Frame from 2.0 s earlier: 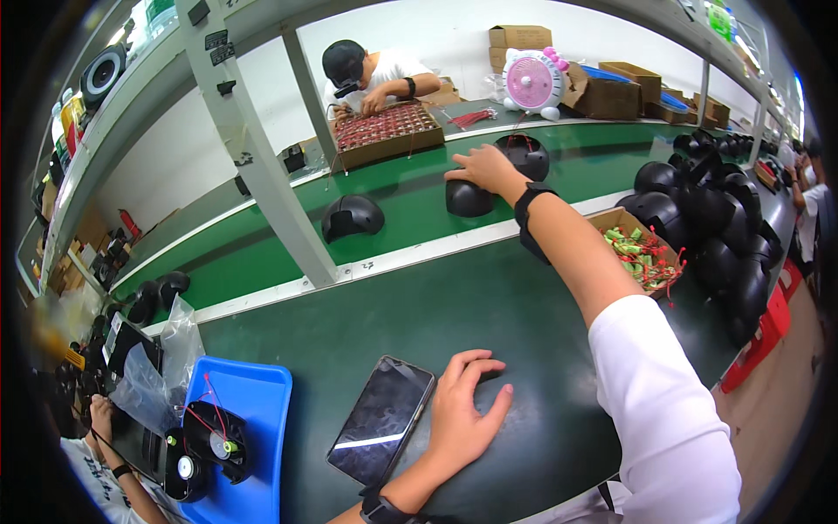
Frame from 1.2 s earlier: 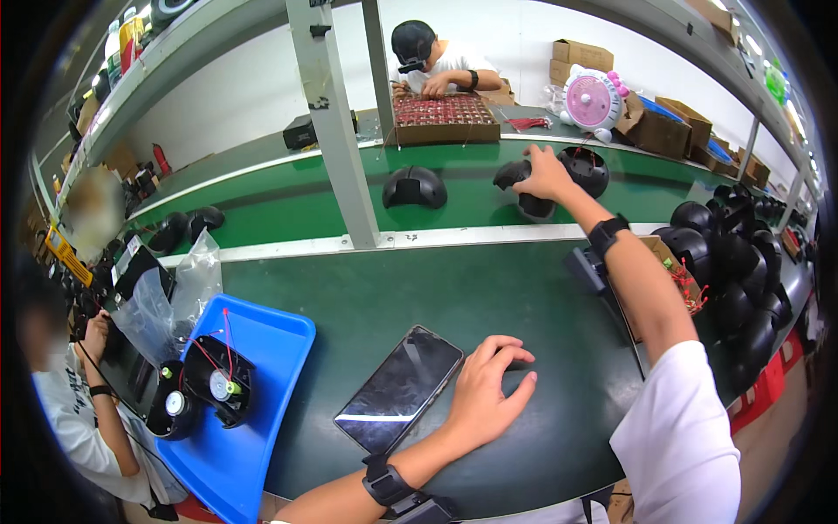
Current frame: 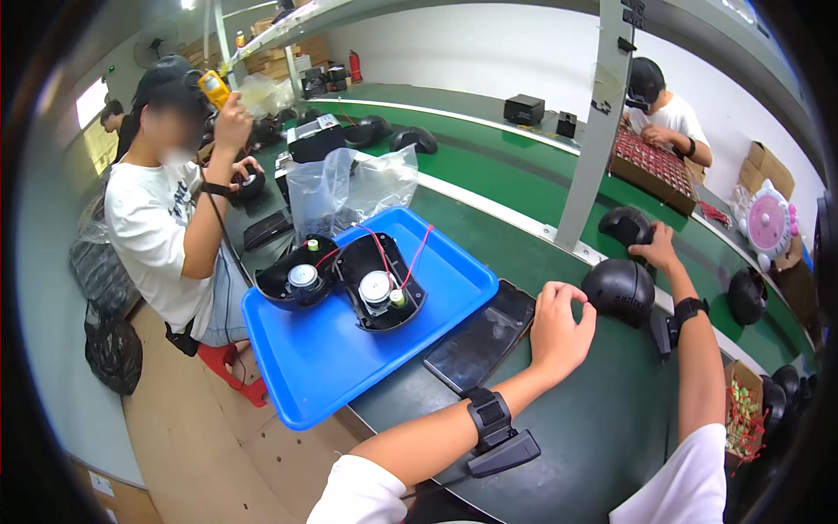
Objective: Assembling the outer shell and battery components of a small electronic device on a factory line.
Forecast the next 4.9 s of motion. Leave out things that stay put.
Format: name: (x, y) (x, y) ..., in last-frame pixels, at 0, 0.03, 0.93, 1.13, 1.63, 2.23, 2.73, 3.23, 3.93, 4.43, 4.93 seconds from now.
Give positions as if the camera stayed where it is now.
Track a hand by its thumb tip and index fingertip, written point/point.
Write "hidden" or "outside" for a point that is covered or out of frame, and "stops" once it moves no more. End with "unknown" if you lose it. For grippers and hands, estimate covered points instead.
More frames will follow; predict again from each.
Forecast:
black half shell with notch: (626, 227) (627, 227) (675, 308) (674, 327) stops
left hand: (586, 305)/(581, 300) (587, 305)/(582, 300) (606, 310)/(583, 332) (610, 312)/(586, 337) (641, 368)/(640, 371) (630, 360)/(640, 354) (635, 362)/(650, 352) (637, 365)/(653, 360) (636, 357)/(652, 360) stops
right hand: (630, 248)/(653, 222) (631, 250)/(654, 223) (669, 323)/(705, 296) (680, 333)/(707, 311) (629, 396)/(634, 372) (618, 407)/(626, 407) stops

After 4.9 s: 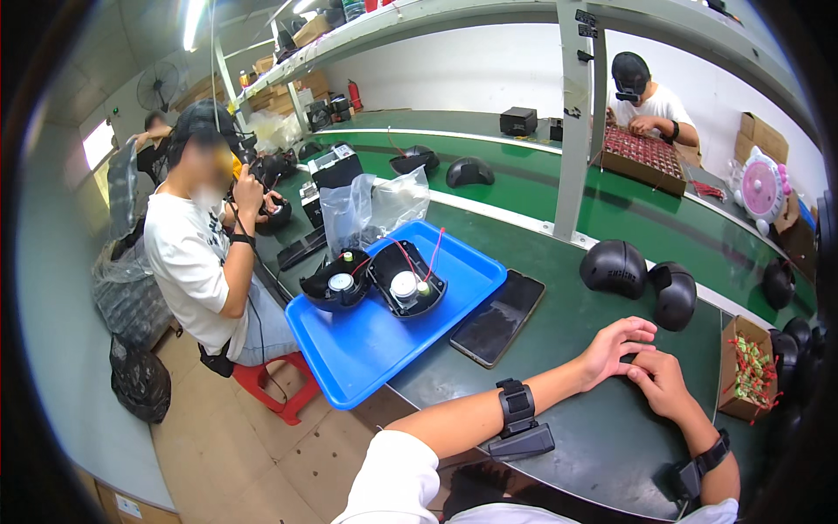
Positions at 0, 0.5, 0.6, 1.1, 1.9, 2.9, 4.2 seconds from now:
black half shell with wired connector: (414, 161) (414, 161) (414, 161) (414, 161) (414, 161) (440, 163) (651, 364)
left hand: (635, 322)/(654, 328) (636, 324)/(652, 330) (635, 324)/(652, 331) (636, 323)/(653, 332) (631, 323)/(649, 332) (607, 363)/(601, 360) (633, 423)/(655, 366)
right hand: (630, 373)/(636, 376) (629, 374)/(636, 375) (629, 374)/(636, 375) (629, 373)/(637, 375) (627, 376)/(636, 378) (453, 166)/(456, 161) (671, 377)/(676, 362)

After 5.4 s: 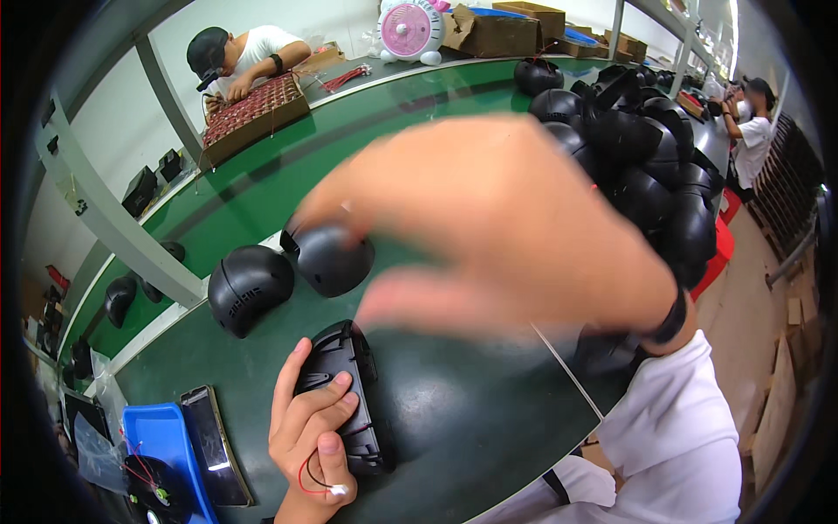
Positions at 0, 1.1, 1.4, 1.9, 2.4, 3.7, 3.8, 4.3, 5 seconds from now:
black half shell with wired connector: (346, 397) (332, 411) (332, 411) (330, 408) (302, 396) (301, 400) stops
green battery with wire leads: hidden (497, 57) outside hidden hidden (415, 183) (385, 187) (362, 193) (377, 272)
tangled bunch of green wired batteries: (507, 215) (507, 215) (510, 208) (487, 171) hidden (401, 291) (385, 288) (379, 290) (367, 293)
left hand: (335, 432)/(349, 407) (309, 434)/(349, 413) (302, 435)/(345, 410) (294, 433)/(340, 412) (256, 416)/(298, 403) (264, 418)/(302, 398) (262, 419)/(300, 398) (261, 418)/(299, 398) (271, 419)/(309, 397)
right hand: (380, 282)/(375, 235) (519, 68)/(520, 61) outside unknown

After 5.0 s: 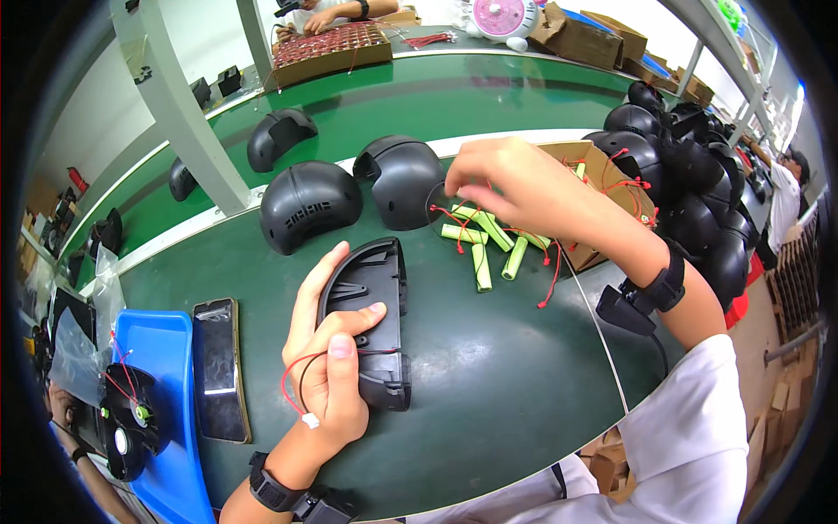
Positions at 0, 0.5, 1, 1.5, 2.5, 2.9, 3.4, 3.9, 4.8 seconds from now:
black half shell with wired connector: (368, 322) (366, 323) (366, 324) (372, 333) (377, 344) (392, 351) (396, 351) (407, 363) (423, 362)
green battery with wire leads: (471, 215) (479, 208) (521, 239) (447, 293) (440, 305) (449, 315) (450, 317) (471, 333) (472, 321)
left hand: (340, 333)/(377, 321) (342, 331)/(378, 322) (345, 332)/(380, 321) (341, 339)/(383, 325) (316, 316)/(388, 326) (346, 348)/(404, 344) (350, 348)/(406, 344) (383, 377)/(426, 365) (399, 376)/(433, 355)
right hand: (465, 192)/(468, 182) (477, 140)/(475, 154) (500, 152)/(495, 186) (498, 266)/(481, 254) (468, 312)/(498, 316) (466, 322)/(487, 317) (471, 323)/(496, 321) (480, 350)/(454, 299) (517, 373)/(511, 362)

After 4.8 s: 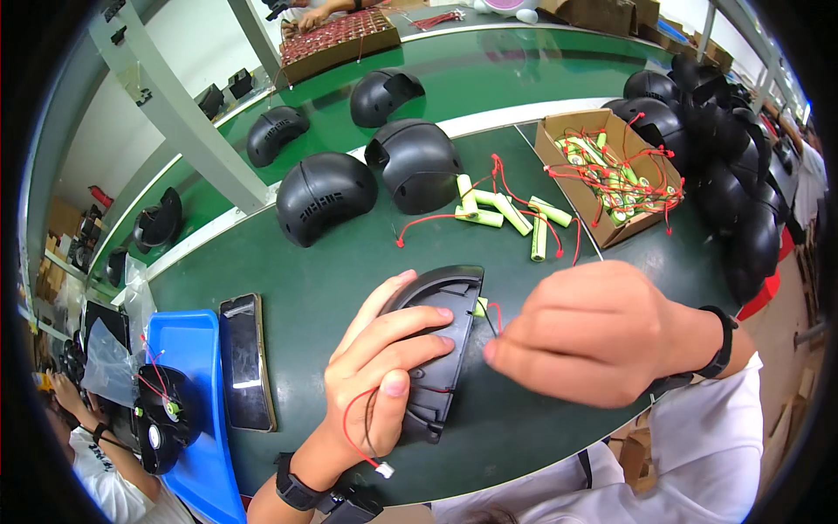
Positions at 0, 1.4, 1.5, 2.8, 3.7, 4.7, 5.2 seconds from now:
black half shell with wired connector: (431, 351) (441, 356) (441, 355) (437, 357) (444, 358) (447, 378) (448, 385)
plain black half shell: (385, 96) (385, 96) (385, 96) (460, 93) (437, 20) (512, 366) (516, 371)
left hand: (403, 366)/(445, 342) (420, 371)/(469, 328) (422, 370)/(470, 328) (427, 373)/(462, 336) (433, 371)/(464, 332) (437, 399)/(460, 350) (437, 405)/(458, 357)
right hand: (529, 362)/(521, 351) (483, 322)/(439, 278) (483, 324)/(440, 278) (479, 93)/(437, 63) (434, 21)/outside (496, 362)/(459, 279) (498, 368)/(454, 283)

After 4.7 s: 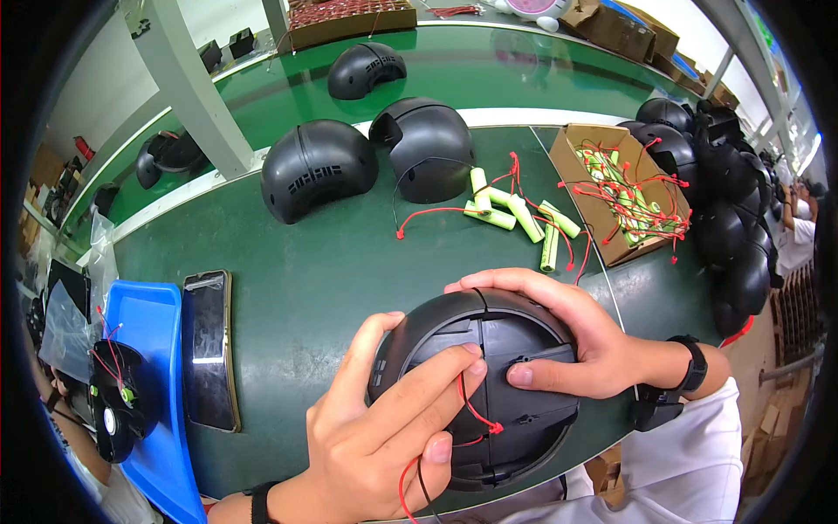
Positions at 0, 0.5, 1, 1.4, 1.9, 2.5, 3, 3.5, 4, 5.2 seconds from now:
black half shell with wired connector: (435, 388) (437, 393) (438, 392) (443, 400) (431, 394) (492, 33) (489, 53) (517, 48) stops
plain black half shell: (530, 388) (531, 392) (530, 390) (526, 406) (499, 405) (525, 42) (516, 54) (542, 52) stops
black half shell with wired connector: (181, 152) (181, 152) (181, 152) (181, 152) (181, 152) (181, 152) (181, 152) (228, 117) hidden (410, 341)
left hand: (451, 425)/(467, 365) (451, 432)/(463, 372) (441, 429)/(469, 366) (434, 425)/(469, 358) (274, 332)/(342, 318) (334, 312)/(368, 325) (376, 320)/(399, 328) (389, 322)/(404, 337) (358, 319)/(351, 288) (431, 395)/(433, 355)
right hand: (503, 379)/(469, 284) (506, 386)/(467, 288) (545, 413)/(477, 283) (541, 474)/(460, 314) (521, 418)/(386, 408) (502, 59)/(499, 2) (477, 55)/(485, 12) (277, 118)/(276, 109) (329, 73)/(340, 79) (467, 349)/(457, 348)

